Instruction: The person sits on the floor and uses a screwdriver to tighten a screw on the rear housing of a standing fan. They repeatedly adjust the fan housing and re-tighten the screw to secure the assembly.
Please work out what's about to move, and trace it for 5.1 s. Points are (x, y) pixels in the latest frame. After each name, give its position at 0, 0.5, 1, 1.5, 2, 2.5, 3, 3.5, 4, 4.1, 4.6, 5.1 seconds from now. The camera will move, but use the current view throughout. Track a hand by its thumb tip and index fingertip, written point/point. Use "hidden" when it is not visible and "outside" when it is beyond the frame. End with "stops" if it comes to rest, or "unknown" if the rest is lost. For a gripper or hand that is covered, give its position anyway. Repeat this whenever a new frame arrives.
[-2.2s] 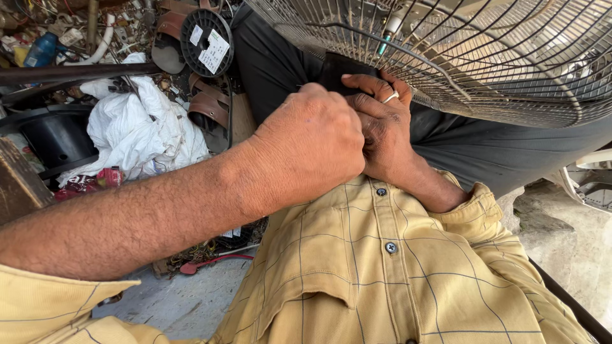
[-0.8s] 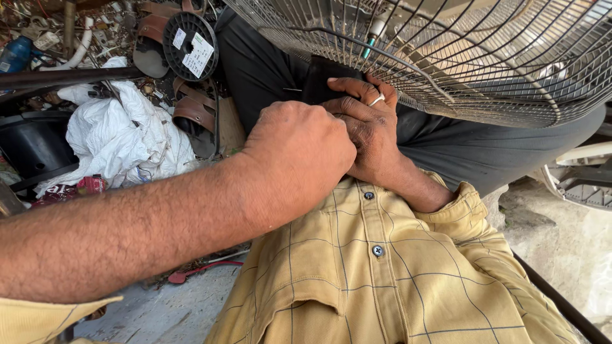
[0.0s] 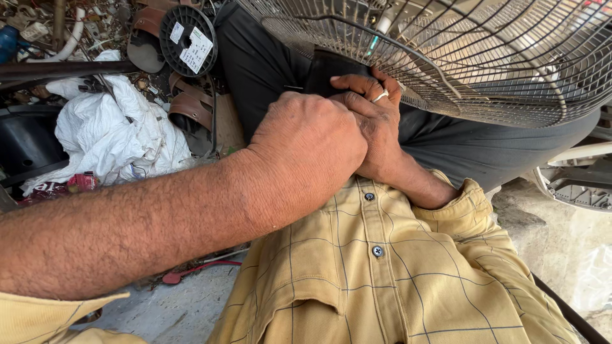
fan with wire cage and black motor housing: (402, 43) (393, 53) (390, 57) (390, 61) (389, 65) (395, 61) (390, 46) (334, 32) (339, 31) (329, 29) (330, 25) outside
left hand: (326, 163)/(322, 154) (320, 165)/(313, 156) (318, 181)/(314, 172) (326, 177)/(327, 158) (321, 181)/(321, 167) (320, 168)/(317, 160) (206, 91)/(196, 86) (207, 109)/(203, 103) (333, 163)/(271, 78) (337, 163)/(275, 81) (341, 154)/(281, 74) (348, 145)/(295, 69)
right hand: (321, 139)/(326, 110) (316, 149)/(320, 120) (314, 158)/(317, 128) (317, 140)/(319, 121) (309, 150)/(317, 130) (315, 152)/(319, 128) (302, 152)/(312, 129) (308, 143)/(272, 122) (280, 142)/(306, 114) (277, 159)/(291, 115) (293, 140)/(304, 125) (307, 120)/(324, 102)

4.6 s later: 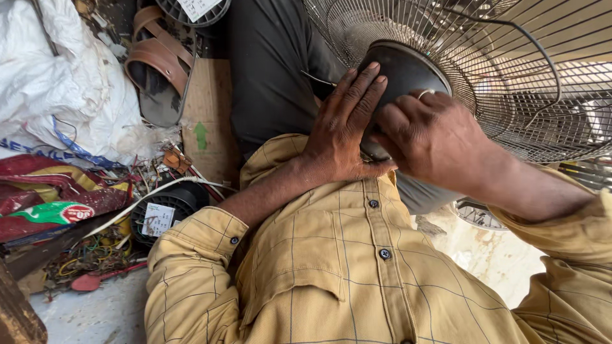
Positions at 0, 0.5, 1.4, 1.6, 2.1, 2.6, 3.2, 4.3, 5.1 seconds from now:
fan with wire cage and black motor housing: (449, 55) (442, 28) (493, 50) (492, 46) (493, 45) (482, 39) (459, 46) (476, 42) (472, 51)
blue-handled screwdriver: hidden hidden hidden hidden hidden hidden hidden (285, 70) (450, 105)
left hand: (398, 162)/(381, 80) (398, 154)/(389, 79) (412, 175)/(407, 73) (406, 189)/(410, 76) (405, 181)/(415, 68) (312, 107)/(290, 63) (252, 124)/(248, 108) (272, 82)/(261, 71) (437, 140)/(470, 78)
right hand: (375, 142)/(393, 131) (378, 126)/(399, 114) (390, 154)/(390, 138) (381, 148)/(384, 134) (385, 143)/(386, 116) (385, 130)/(403, 100) (394, 124)/(408, 102) (408, 125)/(420, 108) (410, 122)/(417, 110)

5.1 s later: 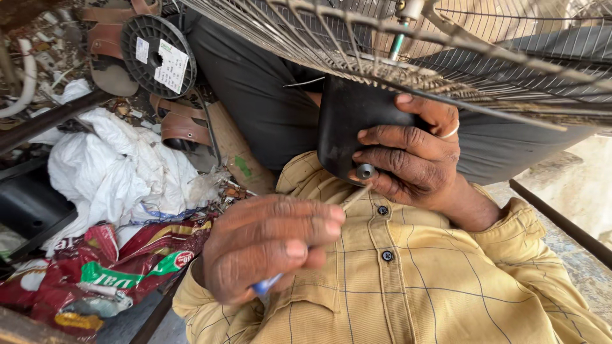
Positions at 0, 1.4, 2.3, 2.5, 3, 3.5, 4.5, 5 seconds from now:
fan with wire cage and black motor housing: (411, 53) (439, 85) (439, 88) (440, 88) (439, 91) (440, 89) (438, 87) (436, 83)
blue-handled screwdriver: (311, 239) (418, 252) (414, 238) (409, 253) (407, 253) (391, 235) (379, 245) (383, 259)
left hand: (326, 258)/(293, 238) (423, 249)/(473, 253) (416, 244)/(447, 241) (426, 251)/(459, 250) (422, 254)/(450, 256) (409, 238)/(424, 242) (400, 245)/(409, 245) (393, 264)/(418, 253)
right hand: (356, 174)/(362, 155) (368, 198)/(367, 166) (365, 196)/(370, 166) (364, 199)/(367, 166) (364, 196)/(368, 166) (363, 197)/(367, 167) (360, 195)/(363, 165) (361, 196)/(363, 163)

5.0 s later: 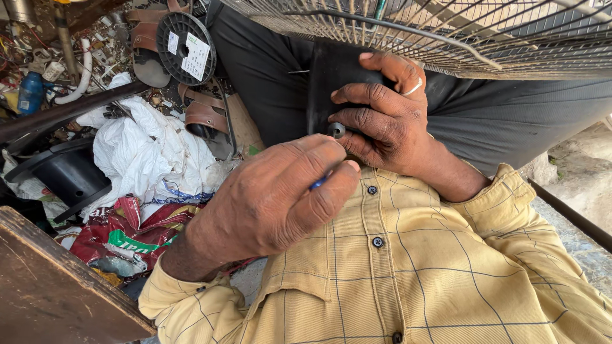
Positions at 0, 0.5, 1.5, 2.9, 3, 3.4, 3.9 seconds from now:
fan with wire cage and black motor housing: (402, 29) (401, 26) (405, 25) outside outside stops
blue-handled screwdriver: (321, 180) (334, 166) hidden hidden hidden hidden hidden
left hand: (337, 193)/(349, 167) (343, 180)/(357, 160) (359, 157)/(361, 130) (373, 134)/(367, 126) (374, 147)/(370, 141) (367, 145)/(368, 132) (348, 144)/(350, 124)
right hand: (331, 148)/(337, 119) (334, 148)/(338, 118) (335, 139)/(338, 118) (379, 116)/(363, 90) (372, 116)/(362, 91) (373, 112)/(361, 88) (369, 115)/(363, 88)

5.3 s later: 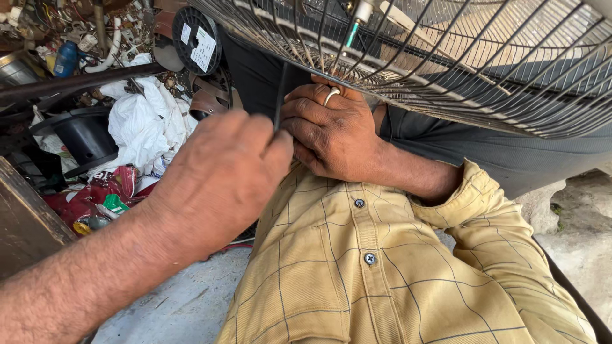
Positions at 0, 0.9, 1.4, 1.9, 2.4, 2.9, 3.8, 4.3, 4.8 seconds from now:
fan with wire cage and black motor housing: (397, 53) (399, 48) (401, 44) (403, 43) (400, 41) (386, 11) (266, 34) (276, 33) (308, 48)
blue-handled screwdriver: hidden hidden hidden hidden hidden (210, 135) (232, 110) (228, 77) (237, 64)
left hand: (267, 171)/(274, 150) (265, 173)/(262, 163) (261, 163)/(274, 135) (268, 167)/(269, 158) (271, 168)/(294, 138) (214, 142)/(216, 123) (250, 162)/(234, 101) (232, 78)/(256, 81) (256, 78)/(266, 90)
right hand: (295, 147)/(285, 128) (288, 148)/(285, 127) (302, 145)/(287, 126) (301, 142)/(285, 125) (291, 144)/(287, 123) (280, 140)/(265, 116) (268, 160)/(262, 141) (273, 147)/(273, 81) (272, 182)/(303, 91)

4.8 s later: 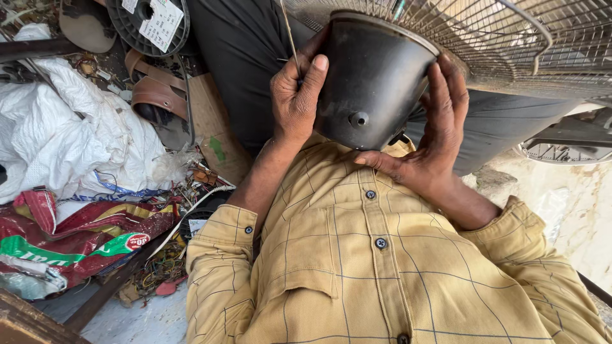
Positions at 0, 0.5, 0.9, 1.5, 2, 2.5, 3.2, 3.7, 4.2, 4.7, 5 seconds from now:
fan with wire cage and black motor housing: (411, 33) (411, 39) (410, 44) (411, 43) (411, 40) (411, 43) (401, 42) (421, 46) (422, 45) (413, 51) (407, 52)
blue-handled screwdriver: (293, 48) (285, 54) (301, 58) (282, 79) (280, 91) (273, 102) (352, 148) (375, 146) (379, 128) (372, 142) (367, 145)
left hand: (320, 63)/(321, 76) (318, 63)/(320, 85) (330, 68)/(322, 96) (319, 113)/(321, 106) (323, 118)/(304, 134) (325, 131)/(300, 144) (364, 144)/(358, 106) (362, 138)/(364, 119) (364, 154)/(359, 142) (366, 147)/(367, 144) (363, 152)/(362, 149)
right hand: (358, 166)/(437, 71) (354, 165)/(438, 71) (355, 157)/(437, 71) (351, 168)/(434, 80) (369, 158)/(446, 69) (416, 119)/(374, 96) (389, 118)/(376, 77) (360, 165)/(392, 110) (368, 164)/(361, 99) (378, 163)/(370, 112) (364, 161)/(357, 109)

